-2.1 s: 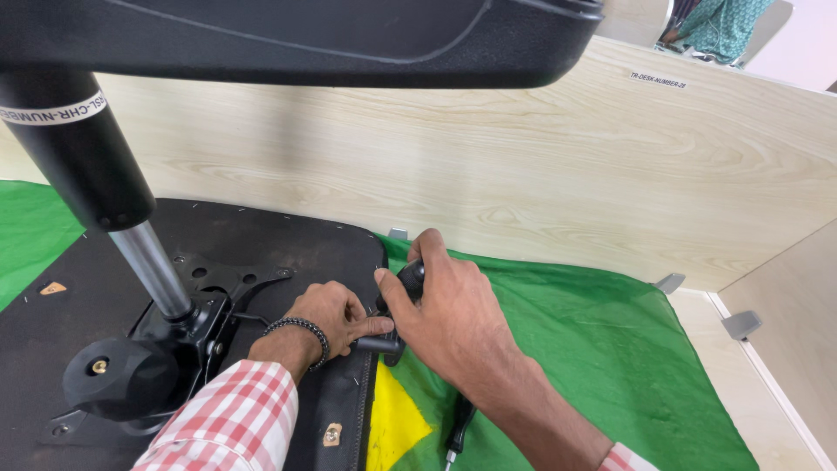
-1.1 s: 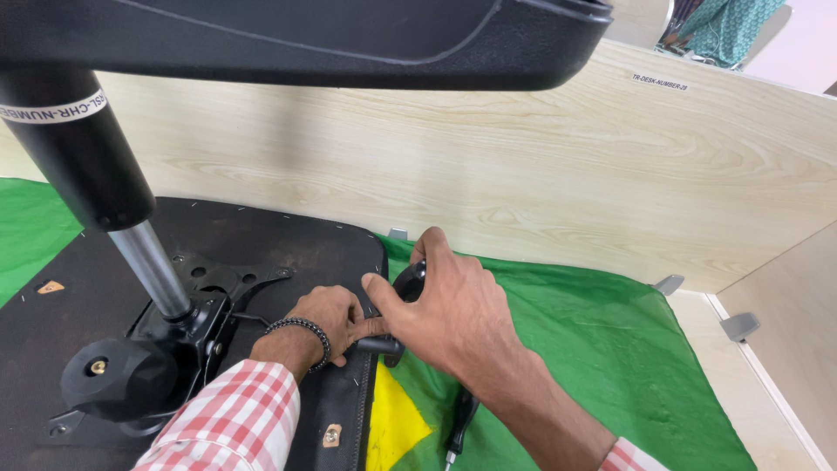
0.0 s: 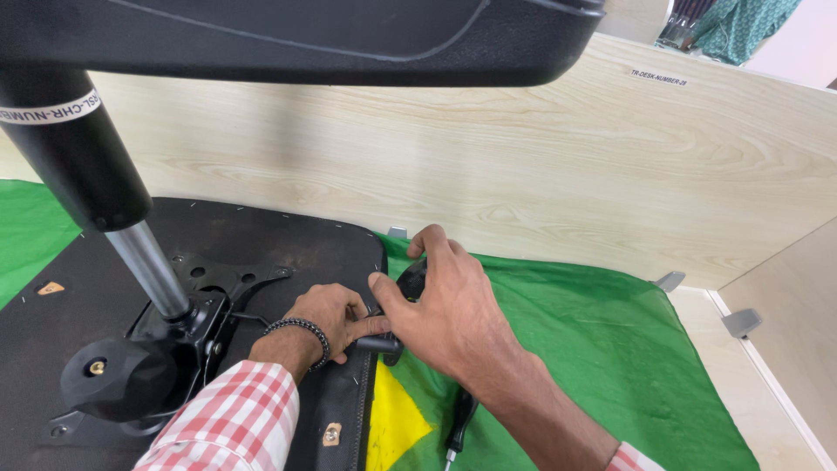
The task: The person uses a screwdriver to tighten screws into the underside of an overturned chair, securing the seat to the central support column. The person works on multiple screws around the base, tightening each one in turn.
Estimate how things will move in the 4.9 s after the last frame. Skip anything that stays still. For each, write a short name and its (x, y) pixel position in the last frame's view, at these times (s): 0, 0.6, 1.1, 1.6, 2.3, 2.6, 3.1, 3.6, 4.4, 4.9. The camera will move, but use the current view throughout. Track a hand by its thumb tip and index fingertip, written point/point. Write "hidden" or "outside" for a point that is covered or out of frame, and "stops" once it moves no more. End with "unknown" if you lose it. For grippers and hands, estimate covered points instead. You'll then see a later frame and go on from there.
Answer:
black-handled screwdriver: (409, 283) (403, 282) (401, 282) (402, 289) (408, 282) (404, 284) (400, 283) (393, 276) (397, 278) (399, 282)
right hand: (375, 279)/(419, 252) (376, 275)/(420, 259) (381, 282)/(423, 262) (373, 291)/(417, 270) (396, 278)/(424, 270) (388, 287)/(425, 255) (373, 284)/(416, 250) (382, 295)/(410, 245) (378, 284)/(412, 253) (373, 278)/(413, 253)

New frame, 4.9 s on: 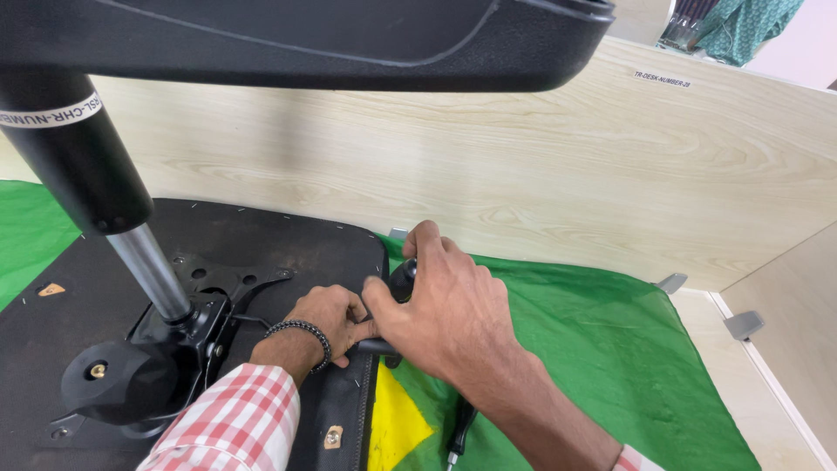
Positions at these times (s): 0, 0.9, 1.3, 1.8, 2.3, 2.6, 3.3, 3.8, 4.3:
right hand: (375, 279)/(415, 253) (394, 300)/(428, 245) (404, 285)/(429, 266) (391, 265)/(423, 258) (390, 272)/(421, 270) (389, 276)/(429, 269) (384, 282)/(416, 252) (384, 286)/(405, 263) (389, 286)/(416, 242)

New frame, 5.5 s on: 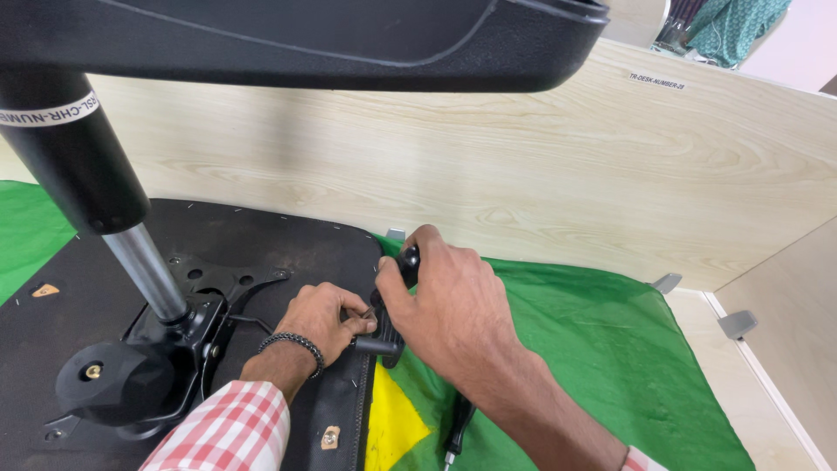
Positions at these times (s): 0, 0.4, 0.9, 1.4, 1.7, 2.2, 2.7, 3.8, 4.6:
black-handled screwdriver: (404, 271) (401, 271) (398, 274) (394, 280) (395, 280) (398, 284) (397, 284) (397, 288) (389, 285)
left hand: (370, 329)/(370, 322) (369, 333)/(368, 327) (357, 333)/(363, 324) stops
right hand: (386, 264)/(417, 259) (385, 269)/(419, 272) (373, 266)/(407, 236) (370, 292)/(412, 261) (382, 295)/(407, 263) (391, 301)/(411, 267) (384, 291)/(407, 265) (385, 292)/(418, 263) (363, 287)/(407, 257)

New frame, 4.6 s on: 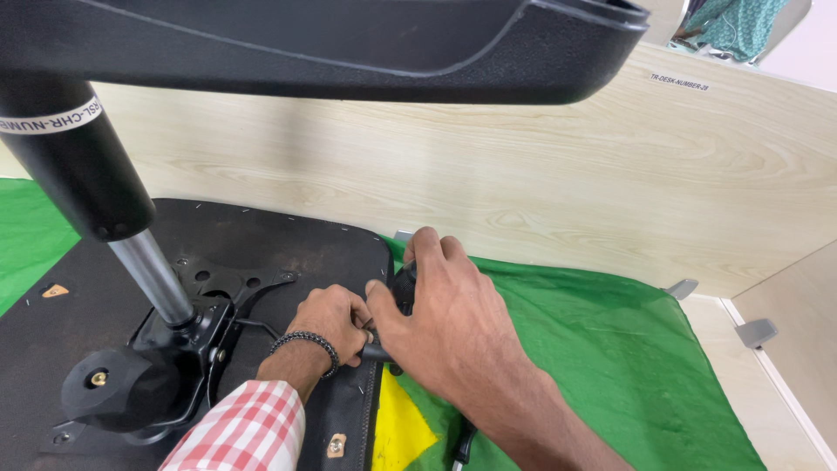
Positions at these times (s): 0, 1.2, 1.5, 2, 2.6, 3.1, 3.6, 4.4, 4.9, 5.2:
black-handled screwdriver: (402, 289) (411, 284) (404, 286) (403, 283) (407, 283) (405, 281) (413, 283) (424, 300) (432, 303) (442, 313)
left hand: (364, 339)/(367, 327) (365, 339)/(371, 329) (366, 336)/(368, 329) (356, 339)/(368, 325) (363, 338)/(367, 326) (369, 338)/(362, 336) (361, 336)/(365, 319) (368, 339)/(362, 335) (373, 325)/(353, 331) (371, 319)/(356, 337)
right hand: (375, 292)/(420, 261) (396, 283)/(425, 274) (378, 294)/(419, 260) (387, 298)/(419, 253) (384, 283)/(420, 248) (388, 297)/(416, 258) (396, 285)/(427, 265) (406, 308)/(430, 282) (418, 311)/(435, 296) (417, 310)/(439, 290)

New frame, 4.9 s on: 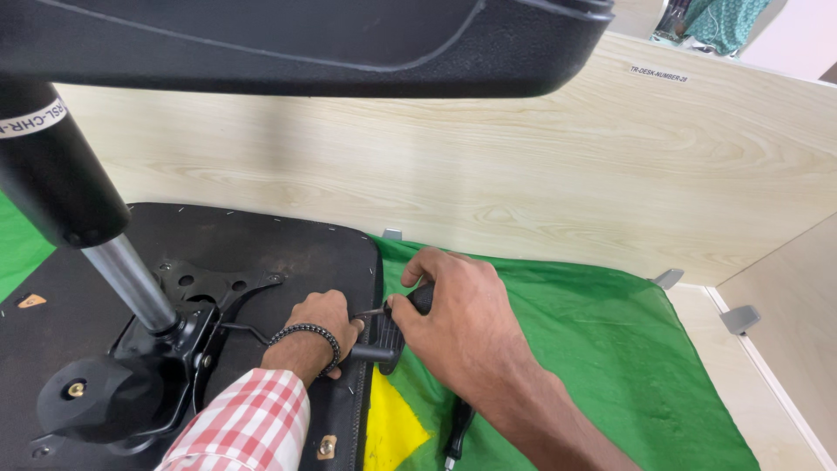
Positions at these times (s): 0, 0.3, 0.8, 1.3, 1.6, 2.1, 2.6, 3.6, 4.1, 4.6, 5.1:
black-handled screwdriver: (417, 301) (427, 311) (444, 317) (443, 318) (443, 325) (452, 332) (457, 333) (450, 333) (449, 333) (452, 331) (441, 344)
left hand: (360, 325)/(341, 331) (358, 319)/(343, 338) (354, 326)/(349, 349) (353, 311)/(337, 312) (365, 332)/(352, 314) (354, 328)/(340, 323) (354, 331)/(338, 327) (367, 320)/(344, 329) (371, 321)/(336, 318) (359, 321)/(355, 310) (347, 319)/(346, 309)
right hand: (403, 309)/(420, 294) (402, 308)/(424, 287) (420, 312)/(439, 287) (418, 311)/(438, 283) (419, 315)/(440, 286) (429, 322)/(452, 292) (434, 324)/(456, 296) (427, 324)/(450, 295) (425, 322)/(449, 293) (428, 321)/(451, 292) (427, 325)/(445, 335)

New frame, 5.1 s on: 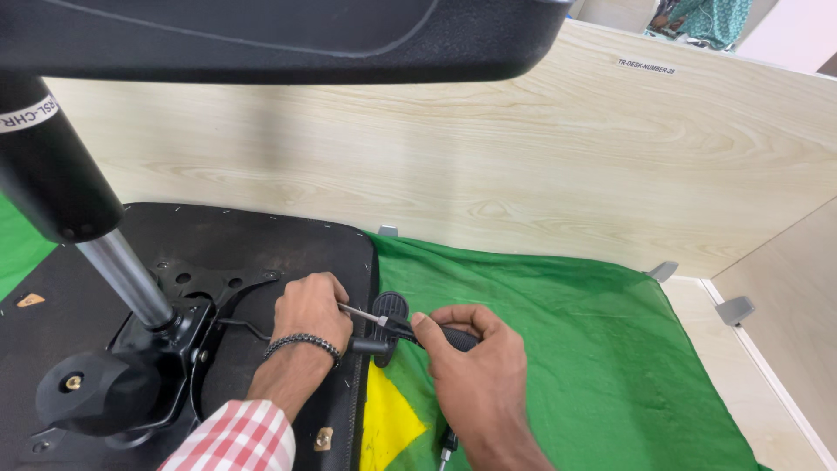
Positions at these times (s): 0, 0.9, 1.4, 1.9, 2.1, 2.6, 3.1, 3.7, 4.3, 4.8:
black-handled screwdriver: (432, 334) (402, 420) (374, 451) (378, 460) (389, 461) (427, 441) (396, 450) (369, 430) (328, 407) (317, 403)
brass-coloured screw: hidden (239, 392) (154, 461) outside (142, 470) outside stops
left hand: (341, 313)/(341, 303) (237, 408)/(233, 392) outside/(143, 468) outside outside (276, 459)/(268, 438) (315, 461)/(316, 415) (322, 459)/(317, 415) (327, 438)/(318, 424) (331, 430)/(332, 410)
right hand: (417, 316)/(436, 325) (414, 413)/(424, 419) (392, 451)/(399, 453) (395, 455)/(400, 464) (404, 457)/(409, 457) (418, 456)/(441, 431) outside/(404, 421) (362, 449)/(382, 407) (295, 401)/(349, 391) (293, 410)/(340, 388)

